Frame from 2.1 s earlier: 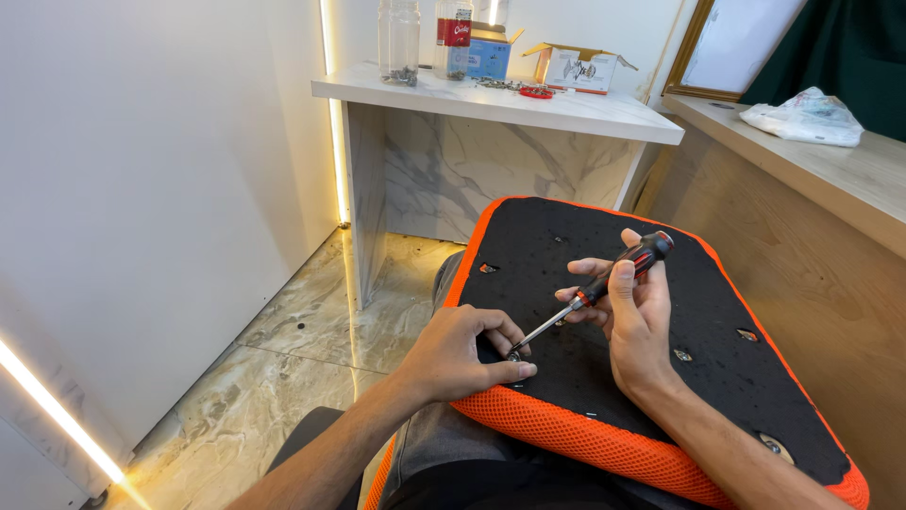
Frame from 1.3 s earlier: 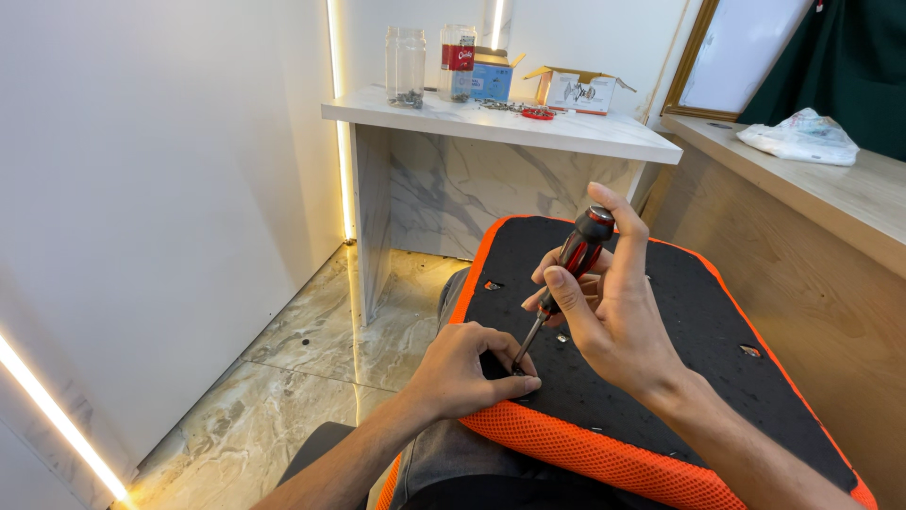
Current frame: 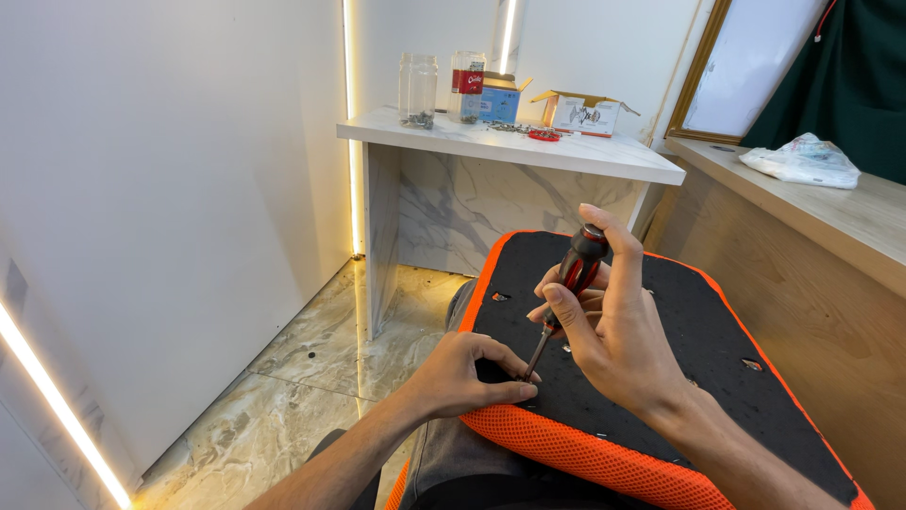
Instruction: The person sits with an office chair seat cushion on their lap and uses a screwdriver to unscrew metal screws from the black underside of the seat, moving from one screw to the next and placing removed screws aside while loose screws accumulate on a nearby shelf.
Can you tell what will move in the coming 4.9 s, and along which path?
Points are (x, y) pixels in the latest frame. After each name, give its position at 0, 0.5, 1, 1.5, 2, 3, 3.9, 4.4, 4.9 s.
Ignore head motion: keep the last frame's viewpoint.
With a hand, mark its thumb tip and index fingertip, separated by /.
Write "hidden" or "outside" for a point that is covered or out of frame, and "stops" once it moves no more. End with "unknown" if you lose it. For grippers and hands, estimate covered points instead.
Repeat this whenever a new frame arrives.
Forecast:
red and black screwdriver: (569, 288) (569, 287) (573, 286) (578, 281) (579, 279) (565, 282) (564, 284) (563, 295) (595, 268)
left hand: (528, 396)/(528, 384) (528, 396)/(530, 384) (533, 397)/(535, 386) (536, 395)/(535, 378) (536, 398)/(531, 375) (536, 394)/(535, 377) (533, 399)/(538, 377) (516, 389)/(527, 363) (530, 388)/(536, 361)
right hand: (550, 293)/(588, 214) (550, 290)/(588, 213) (546, 294)/(598, 211) (553, 285)/(603, 204) (558, 283)/(606, 204) (555, 290)/(575, 206) (551, 301)/(562, 205) (538, 311)/(571, 219) (577, 276)/(625, 180)

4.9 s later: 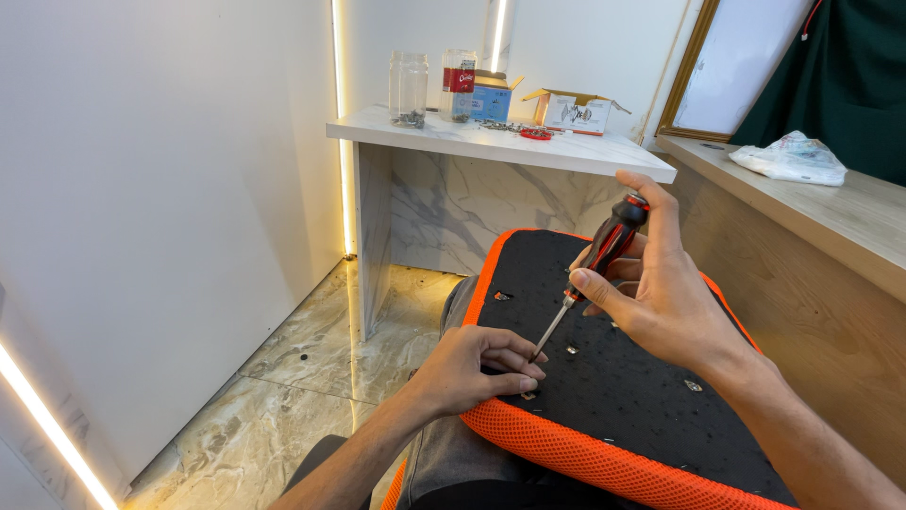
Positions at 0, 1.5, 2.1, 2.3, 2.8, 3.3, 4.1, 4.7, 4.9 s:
red and black screwdriver: (595, 265) (573, 276) (568, 279) (564, 286) (565, 286) (562, 284) (574, 284) (578, 280) (594, 266)
left hand: (529, 386)/(536, 358) (539, 396)/(547, 371) (540, 397)/(546, 371) (540, 400)/(546, 373) (543, 401)/(544, 373) (536, 382)/(538, 368) (531, 385)/(518, 362) (540, 379)/(530, 371) (527, 369)/(526, 354)
right hand: (577, 273)/(624, 176) (554, 296)/(584, 192) (555, 292)/(572, 198) (544, 297)/(572, 203) (545, 305)/(570, 202) (557, 298)/(572, 210) (565, 300)/(573, 210) (569, 292)/(580, 203) (589, 278)/(610, 190)

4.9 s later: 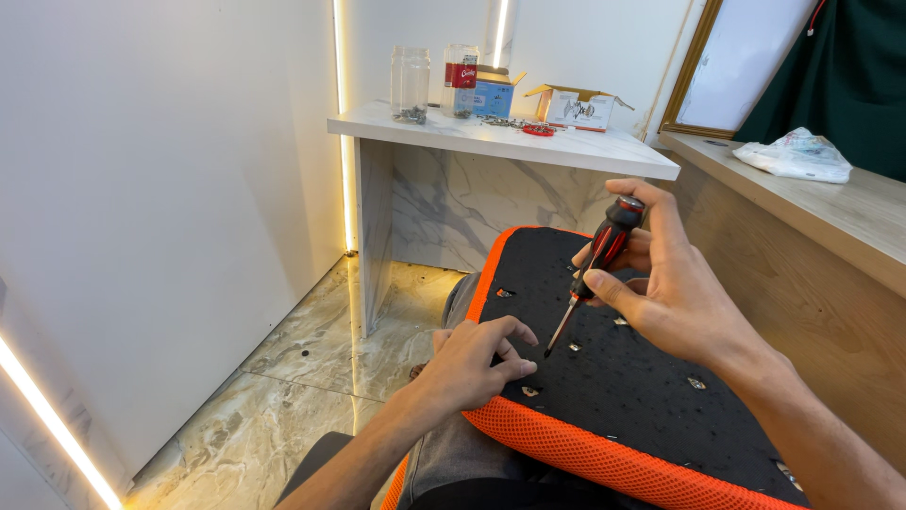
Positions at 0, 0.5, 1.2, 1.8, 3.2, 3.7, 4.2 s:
red and black screwdriver: (596, 264) (601, 256) (598, 261) (578, 273) (567, 278) stops
left hand: (528, 368)/(527, 352) (531, 376)/(526, 370) (538, 387)/(531, 371) (537, 391)/(524, 375) (549, 394)/(533, 382) (545, 387)/(536, 380) (536, 383)/(534, 373)
right hand: (591, 276)/(612, 187) (598, 266)/(627, 181) (592, 274)/(606, 184) (568, 287)/(583, 192) (554, 288)/(575, 195) (559, 285)/(576, 192) (557, 295)/(571, 197)

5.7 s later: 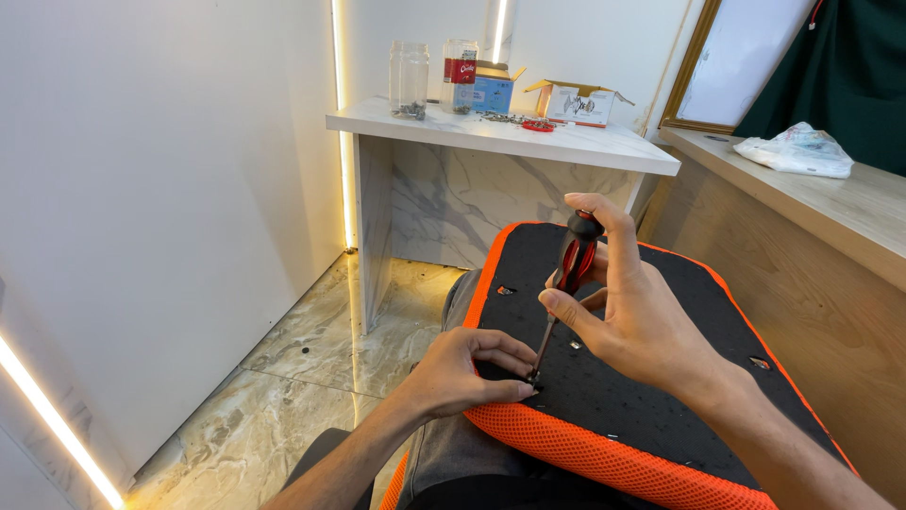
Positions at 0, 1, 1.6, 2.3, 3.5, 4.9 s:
left hand: (524, 390)/(529, 361) (541, 387)/(531, 375) (539, 385)/(538, 379) (523, 398)/(524, 384) (542, 396)/(529, 387) (505, 363)/(524, 337)

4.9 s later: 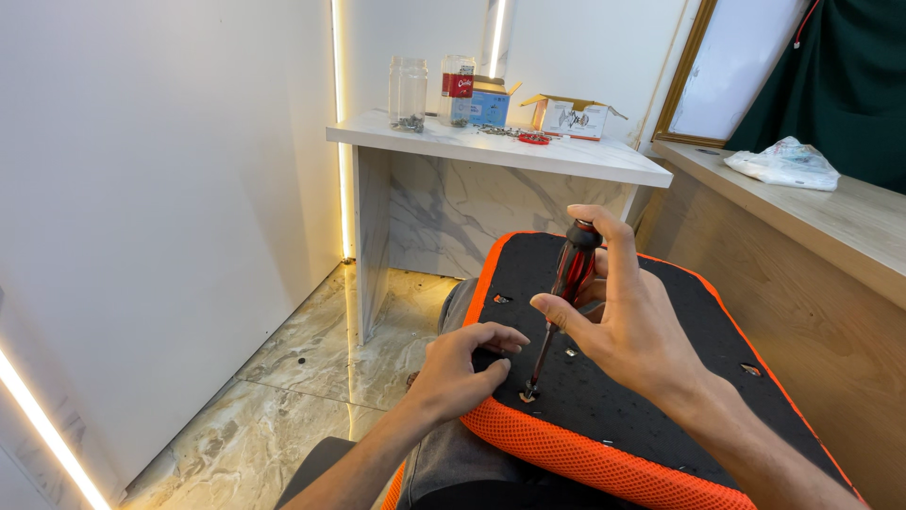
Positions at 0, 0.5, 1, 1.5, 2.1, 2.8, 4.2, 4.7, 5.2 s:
left hand: (504, 370)/(522, 343) (516, 372)/(527, 371) (518, 370)/(527, 366) (523, 372)/(528, 369) (526, 373)/(527, 368) (526, 371)/(527, 366) (528, 373)/(527, 368) (521, 364)/(527, 366) (516, 363)/(526, 363)
right hand: (547, 302)/(586, 213) (561, 289)/(592, 206) (559, 297)/(577, 205) (560, 297)/(591, 210) (550, 291)/(580, 204) (561, 288)/(581, 207) (557, 292)/(577, 204) (556, 290)/(586, 206) (553, 303)/(572, 208)

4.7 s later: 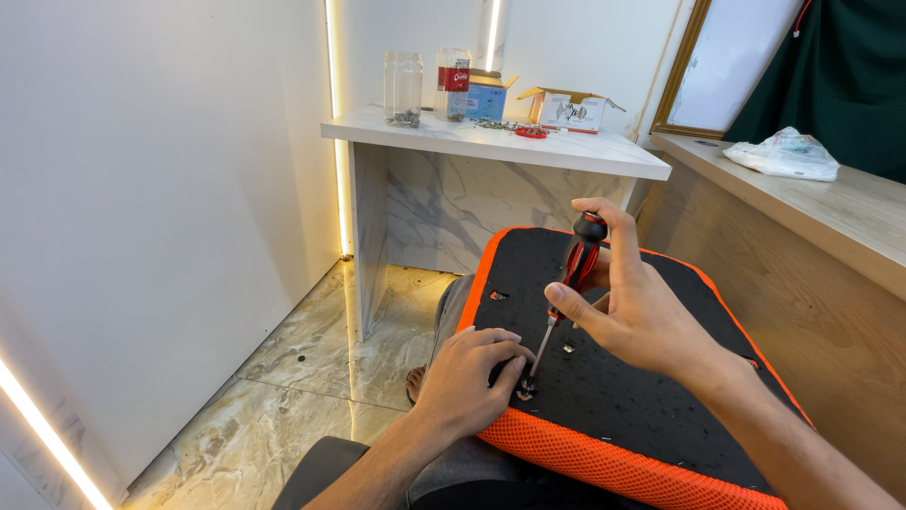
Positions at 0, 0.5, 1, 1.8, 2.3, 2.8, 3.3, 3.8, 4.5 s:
left hand: (519, 362)/(526, 363) (514, 361)/(525, 360) (516, 364)/(525, 360) (514, 360)/(520, 343) (526, 364)/(524, 358) stops

